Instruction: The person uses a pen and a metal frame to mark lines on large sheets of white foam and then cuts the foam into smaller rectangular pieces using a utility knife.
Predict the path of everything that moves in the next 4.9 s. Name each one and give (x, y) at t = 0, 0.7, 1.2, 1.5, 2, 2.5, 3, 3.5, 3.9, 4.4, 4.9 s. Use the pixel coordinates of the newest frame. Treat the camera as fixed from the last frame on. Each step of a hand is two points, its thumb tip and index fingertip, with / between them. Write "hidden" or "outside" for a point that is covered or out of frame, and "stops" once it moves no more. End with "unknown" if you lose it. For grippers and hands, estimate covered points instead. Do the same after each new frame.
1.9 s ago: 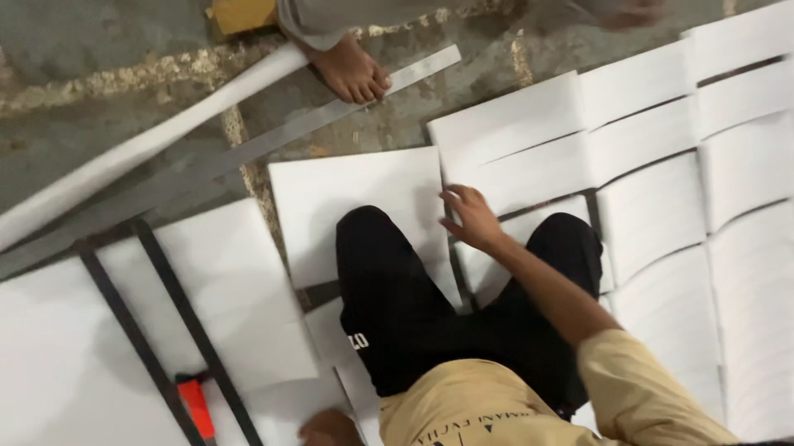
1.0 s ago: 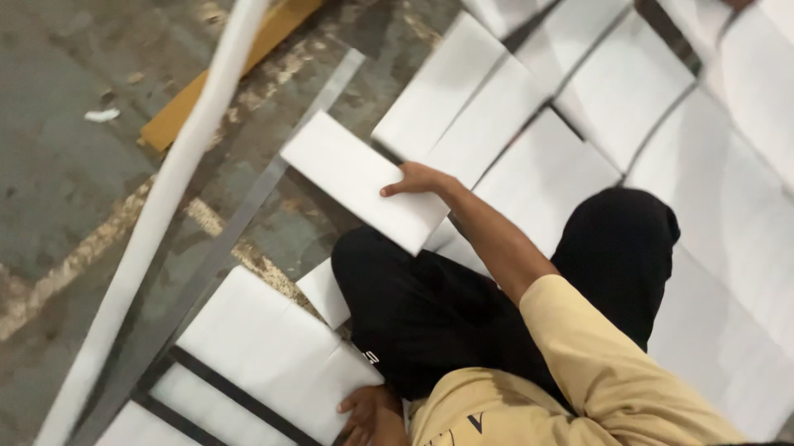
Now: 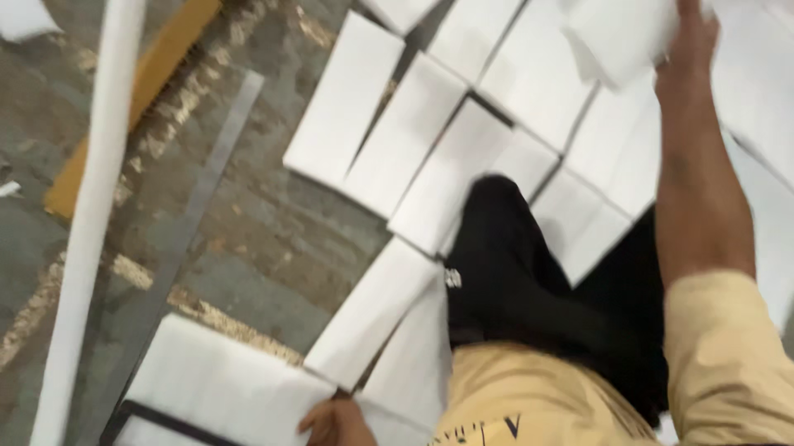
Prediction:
white foam strip: (620, 31) (605, 94) (572, 107) (593, 49) (712, 86) (634, 140) (729, 149) (706, 177) (555, 196) (549, 182) hidden
bunch of white foam strips: hidden outside outside outside outside (566, 106) (579, 110) (518, 99) (582, 71) (558, 60) hidden
left hand: (315, 384)/(294, 414) (444, 144)/(420, 122) (508, 98)/(484, 75) (524, 81)/(488, 59) (605, 48)/(568, 35) (598, 181)/(570, 149) (615, 174)/(595, 149) (533, 156)/(501, 134) (546, 180)/(509, 148) (566, 189)/(512, 143) outside
right hand: outside (576, 115)/(577, 118) (551, 115)/(553, 118) (588, 78)/(618, 55) (662, 141)/(646, 114) (611, 212)/(604, 178) (694, 200)/(696, 152) (708, 191)/(718, 172) (596, 192)/(599, 156) (558, 190)/(532, 197) (706, 187)/(711, 178)

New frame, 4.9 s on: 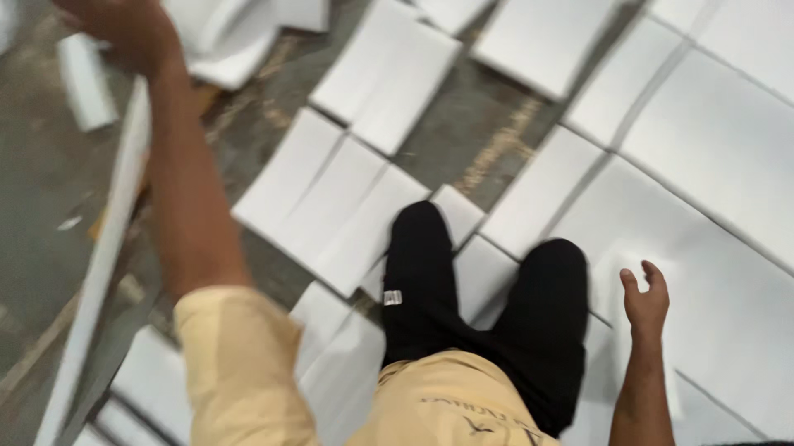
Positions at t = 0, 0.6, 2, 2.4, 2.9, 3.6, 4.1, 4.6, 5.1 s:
white foam strip: (639, 347) (633, 311) (689, 418) (668, 238) (660, 260) (491, 250) (463, 258) (455, 257) (383, 134)
white foam strip: (542, 192) (553, 198) (543, 170) (557, 172) (504, 170) (488, 200) (456, 191) (440, 168) (361, 103)
left hand: outside (510, 220)/(492, 201) (484, 193)/(474, 179) (502, 206)/(486, 180) (479, 204)/(449, 176) (479, 265)/(447, 201) (456, 260)/(420, 204) (440, 258)/(408, 194) (334, 189)/(345, 85)
right hand: (622, 269)/(640, 259) (631, 308)/(635, 310) (676, 430)/(689, 383) (669, 250)/(694, 257) (658, 254)/(712, 265) (508, 268)/(505, 234) (517, 238)/(492, 224) (506, 238)/(488, 222) (505, 248)/(497, 225)

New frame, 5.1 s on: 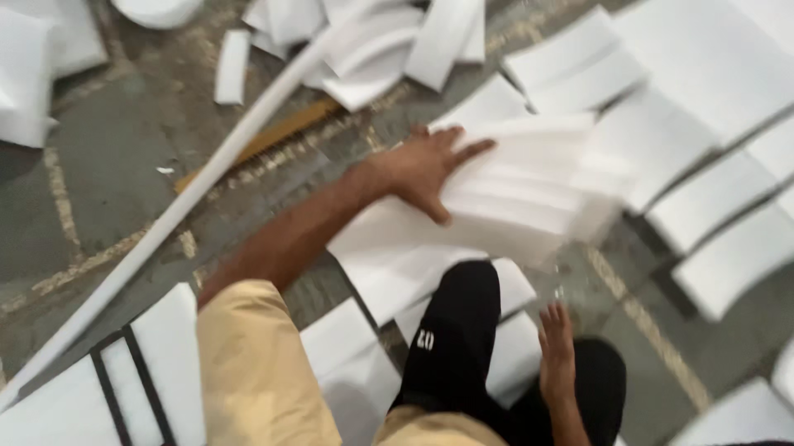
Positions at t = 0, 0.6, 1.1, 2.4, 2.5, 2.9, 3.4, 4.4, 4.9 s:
white foam strip: (367, 190) (367, 190) (369, 166) (378, 215) (331, 234) (308, 253) (441, 201) hidden hidden
white foam strip: (395, 228) (395, 228) (444, 189) (440, 225) (432, 227) (396, 235) (456, 210) hidden hidden
white foam strip: (303, 351) (303, 351) (303, 351) (303, 351) (303, 351) (311, 291) (428, 229) hidden hidden
white foam strip: (502, 151) (502, 151) (502, 151) (502, 151) (502, 151) (502, 151) (502, 151) (502, 151) (503, 197)
white foam strip: (738, 260) (738, 260) (738, 260) (738, 260) (738, 260) (738, 260) (738, 260) (738, 260) (681, 267)
left hand: (437, 217)/(482, 135) (355, 256)/(320, 260) (390, 235)/(396, 236) (375, 260)/(354, 258) (347, 273)/(331, 278) (343, 285)/(324, 292) (413, 256)/(385, 211) (473, 159)/(466, 127) (478, 216)/(456, 187)
right hand: (566, 328)/(559, 304) (534, 317)/(533, 304) (453, 246)/(462, 236) (441, 237)/(454, 240) (435, 239)/(449, 238) (400, 249)/(408, 241) (439, 255)/(443, 232) (701, 310)/(723, 318) (660, 315)/(703, 308)

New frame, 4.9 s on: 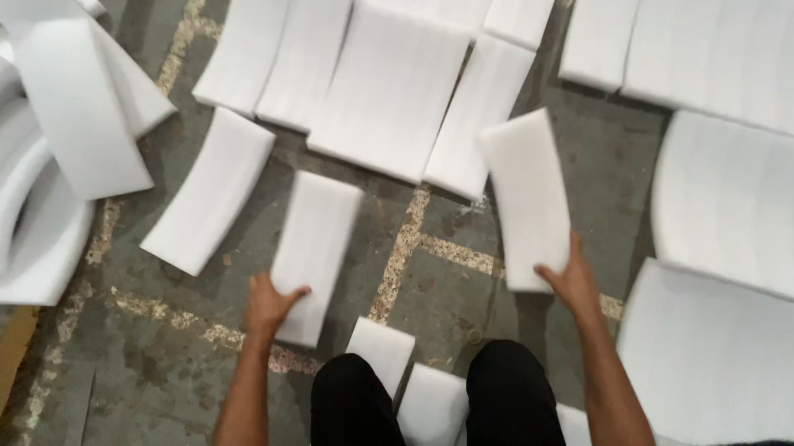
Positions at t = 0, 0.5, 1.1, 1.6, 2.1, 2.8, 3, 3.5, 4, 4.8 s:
white foam strip: (315, 256) (266, 76) (275, 236) (286, 208) (229, 199) (328, 231) (333, 253) hidden hidden hidden
white foam strip: (527, 201) (507, 71) (457, 220) (485, 216) (523, 174) (464, 174) (400, 179) hidden hidden hidden
white foam strip: (208, 190) (208, 190) (208, 190) (208, 190) (208, 190) (208, 190) (208, 190) (208, 190) (180, 236) hidden
left hand: (308, 292)/(266, 274) (270, 111)/(223, 72) (269, 274)/(248, 235) (285, 239)/(254, 230) (266, 246)/(255, 238) (341, 283)/(282, 272) (353, 298)/(311, 284) outside (276, 260)/(221, 256) (283, 310)/(243, 287)
right hand: (538, 266)/(570, 230) (532, 146)/(559, 103) (500, 269)/(509, 220) (478, 274)/(493, 262) (498, 254)/(494, 244) (454, 267)/(496, 224) (412, 279)/(433, 239) (470, 311)/(479, 276) (540, 318)/(550, 300) (688, 436)/(715, 441)

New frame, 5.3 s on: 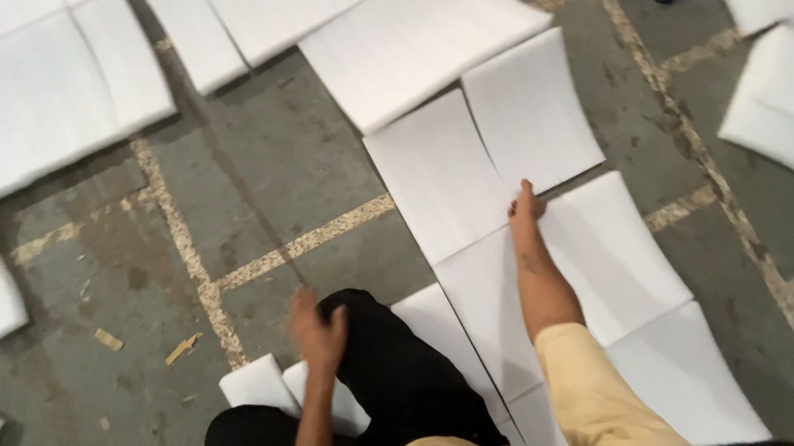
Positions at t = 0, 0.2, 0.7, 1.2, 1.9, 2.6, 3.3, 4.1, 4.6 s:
wide white foam piece: (437, 173) (437, 173) (391, 187) (138, 314) hidden hidden hidden hidden hidden
bunch of white foam strips: (614, 254) (614, 254) (614, 254) (614, 254) (608, 237) (533, 245) (514, 245) (329, 281) outside
white foam strip: hidden hidden hidden (444, 300) (456, 297) (478, 280) (426, 259) (166, 406) outside
left hand: (341, 308)/(309, 289) (403, 251)/(375, 237) (410, 279)/(389, 267) (280, 340)/(229, 350) (461, 290)/(434, 270) (462, 267)/(444, 259) (412, 260)/(428, 253) (215, 389)/(191, 387) outside/(115, 445)
right hand: (523, 176)/(527, 194) (503, 170)/(506, 185) (472, 221)/(494, 185) (351, 286)/(366, 249) (595, 270)/(598, 264) (535, 303)/(581, 265) (523, 297)/(505, 274) (396, 328)/(397, 279) (198, 375)/(192, 323)

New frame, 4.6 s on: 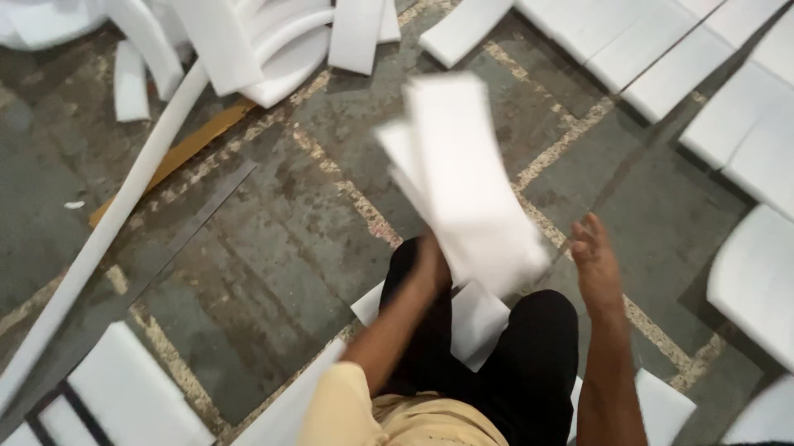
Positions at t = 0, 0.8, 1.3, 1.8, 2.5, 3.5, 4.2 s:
white foam strip: hidden (601, 428) outside outside outside (736, 426) (735, 333)
white foam strip: hidden hidden hidden (591, 271) (680, 241) (624, 286) (657, 290)
left hand: (445, 190)/(437, 177) (431, 233)/(421, 206) (432, 226)/(415, 196) (544, 277)/(530, 269) (609, 262)/(613, 236) (598, 303)/(589, 283) (631, 331)/(616, 316)
right hand: (572, 245)/(587, 221) outside outside outside outside (682, 414)/(681, 415) (677, 367)/(738, 374)

